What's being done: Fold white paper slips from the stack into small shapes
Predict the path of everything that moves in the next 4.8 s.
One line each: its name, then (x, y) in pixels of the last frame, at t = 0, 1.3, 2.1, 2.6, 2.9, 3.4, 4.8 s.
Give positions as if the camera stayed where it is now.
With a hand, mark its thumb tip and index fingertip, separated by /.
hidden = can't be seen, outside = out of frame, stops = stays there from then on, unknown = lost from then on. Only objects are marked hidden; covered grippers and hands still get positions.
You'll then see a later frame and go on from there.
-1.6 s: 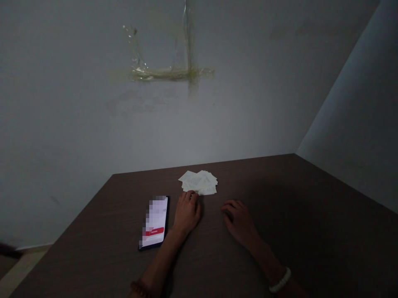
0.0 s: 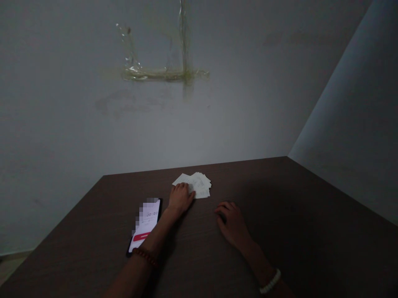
white printed paper slip: (193, 185) (200, 225) (201, 232) (202, 235) (202, 235) (201, 224) (198, 229)
left hand: (194, 191)/(189, 189) (196, 246)/(198, 241) (194, 235)/(193, 218) (193, 236)/(193, 218) (192, 237)/(194, 216) (187, 223)/(183, 208) (185, 224)/(188, 222)
right hand: (220, 216)/(215, 214) (216, 220)/(211, 219) (214, 221)/(210, 218) (213, 223)/(210, 220) (212, 224)/(210, 225) (213, 217)/(213, 218) (212, 221)/(209, 222)

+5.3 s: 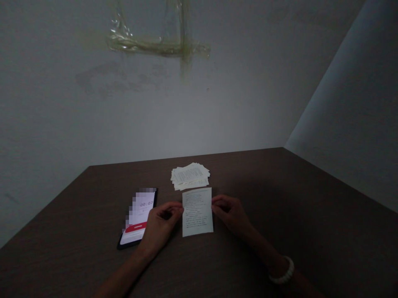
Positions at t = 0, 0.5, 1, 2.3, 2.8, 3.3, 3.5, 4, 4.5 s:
white printed paper slip: (197, 212) (199, 214) (199, 220) (202, 212) (203, 214) (201, 212) (203, 214) (203, 217) (205, 213)
left hand: (183, 210)/(184, 208) (186, 213)/(186, 210) (185, 214)/(189, 212) (187, 213)/(185, 203) (182, 227)/(189, 223) (181, 244)/(197, 236) (184, 248)/(198, 241) (191, 253)/(201, 245) (188, 224)/(191, 217)
right hand: (212, 208)/(210, 206) (211, 208)/(211, 208) (212, 209)/(212, 208) (210, 209)/(210, 204) (212, 205)/(212, 202) (213, 199)/(210, 201) (211, 201)/(209, 199) (209, 213)/(210, 194) (211, 209)/(214, 191)

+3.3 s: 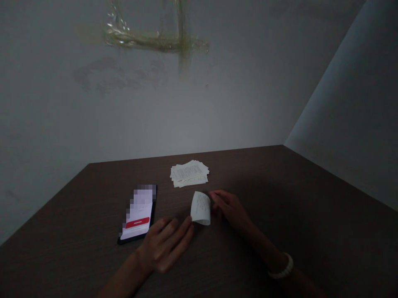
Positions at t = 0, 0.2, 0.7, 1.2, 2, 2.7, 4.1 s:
white printed paper slip: (201, 208) (202, 209) (202, 212) (204, 208) (202, 219) (203, 219) (205, 221)
left hand: (180, 239)/(196, 231) (183, 242)/(198, 236) (191, 247)/(200, 240) (188, 219)/(191, 212) (190, 208)/(189, 209) (190, 209)/(187, 202) (192, 210)/(192, 210)
right hand: (212, 195)/(209, 197) (211, 197)/(208, 195) (208, 208)/(209, 190) (211, 204)/(213, 187) (206, 213)/(206, 194) (206, 210)/(210, 191) (206, 207)/(208, 201)

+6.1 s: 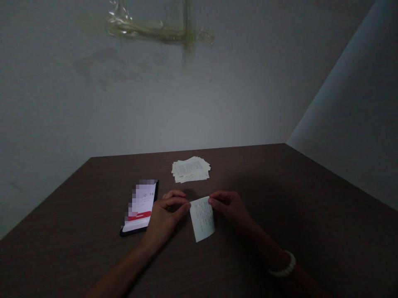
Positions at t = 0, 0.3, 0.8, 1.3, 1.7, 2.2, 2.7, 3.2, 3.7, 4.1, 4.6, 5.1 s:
white printed paper slip: (202, 219) (203, 220) (203, 219) (203, 219) (203, 219) (202, 220) (203, 221) (203, 222) (206, 216) (203, 214) (201, 212) (204, 205)
left hand: (190, 205)/(190, 208) (191, 205)/(190, 210) (191, 205)/(192, 210) (193, 206)/(192, 207) (191, 205)/(192, 207) (192, 205)/(192, 208) (192, 205)/(192, 208) (192, 206)/(193, 211) (197, 210)/(197, 216) (195, 208)/(194, 215) (193, 206)/(192, 212) (197, 211)/(198, 217)

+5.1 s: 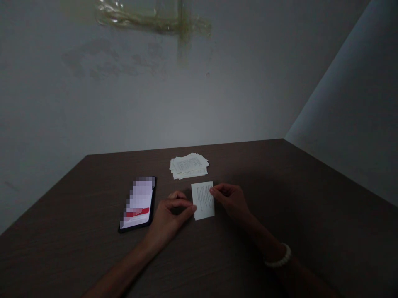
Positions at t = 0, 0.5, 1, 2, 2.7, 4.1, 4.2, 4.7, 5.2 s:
white printed paper slip: (203, 200) (198, 196) (199, 196) (198, 191) (198, 190) (194, 205) (194, 205) (200, 217) (199, 216)
left hand: (196, 207)/(197, 212) (192, 202)/(192, 208) (193, 202)/(193, 207) (192, 204)/(193, 210) (193, 205)/(194, 212) (186, 195)/(186, 196) (186, 195)/(186, 196) (193, 203)/(195, 207) (190, 201)/(192, 205)
right hand: (210, 190)/(210, 194) (208, 194)/(205, 198) (207, 195)/(204, 199) (206, 197)/(204, 200) (205, 197)/(203, 198) (203, 208)/(202, 212) (203, 207)/(202, 211) (205, 200)/(203, 203) (204, 202)/(202, 203)

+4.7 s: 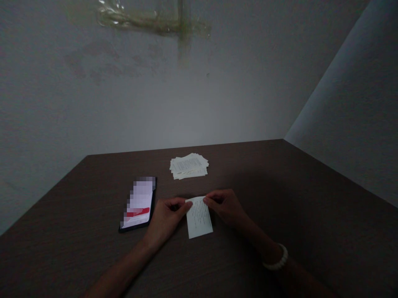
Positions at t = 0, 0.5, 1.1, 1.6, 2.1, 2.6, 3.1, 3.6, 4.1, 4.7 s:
white printed paper slip: (199, 217) (198, 216) (200, 208) (200, 202) (198, 199) (196, 198) (193, 199) (193, 206) (195, 220) (195, 221)
left hand: (193, 203)/(194, 207) (190, 202)/(191, 205) (195, 205)/(196, 209) (195, 205)/(195, 214) (193, 203)/(194, 209) (191, 201)/(192, 206) (186, 197)/(186, 198) (184, 194)/(184, 197) (186, 208)/(187, 212) (186, 208)/(187, 210)
right hand: (204, 201)/(202, 203) (203, 202)/(202, 204) (205, 198)/(205, 202) (206, 195)/(205, 197) (203, 200)/(203, 202) (203, 202)/(203, 206) (202, 206)/(204, 215) (201, 205)/(203, 213) (202, 212)/(201, 204) (202, 212)/(200, 207)

